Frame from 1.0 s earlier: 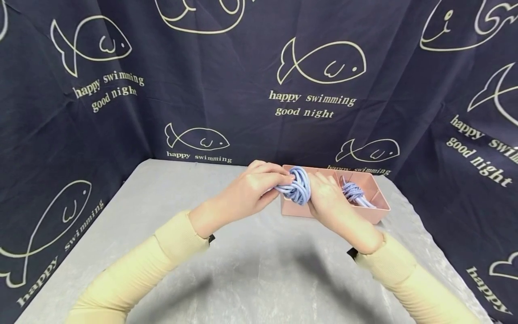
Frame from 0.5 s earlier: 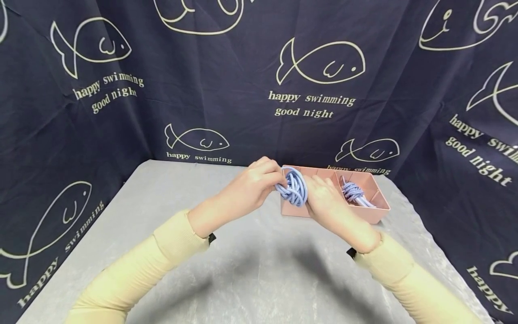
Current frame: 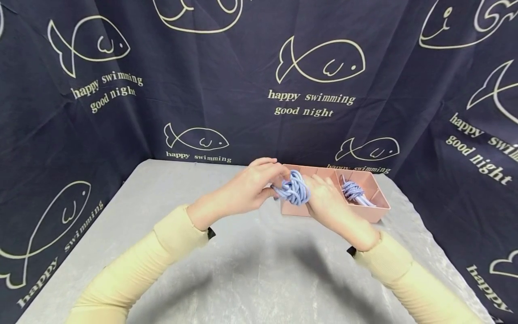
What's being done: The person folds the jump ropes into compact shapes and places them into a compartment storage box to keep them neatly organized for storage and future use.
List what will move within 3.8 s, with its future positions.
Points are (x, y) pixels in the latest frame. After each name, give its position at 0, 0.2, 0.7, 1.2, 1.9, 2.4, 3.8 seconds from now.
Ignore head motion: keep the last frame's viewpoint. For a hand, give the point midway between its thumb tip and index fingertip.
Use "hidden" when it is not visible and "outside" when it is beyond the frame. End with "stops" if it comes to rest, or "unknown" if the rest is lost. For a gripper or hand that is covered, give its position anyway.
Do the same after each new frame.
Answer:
bundled light blue jump rope: (296, 187) (296, 186) (296, 188) (304, 190) (303, 183) (307, 173) (303, 188)
left hand: (285, 187) (286, 189) (286, 205) (268, 208) (262, 194) (249, 185) (236, 189)
right hand: (305, 189) (306, 187) (303, 191) (316, 195) (318, 182) (322, 174) (320, 188)

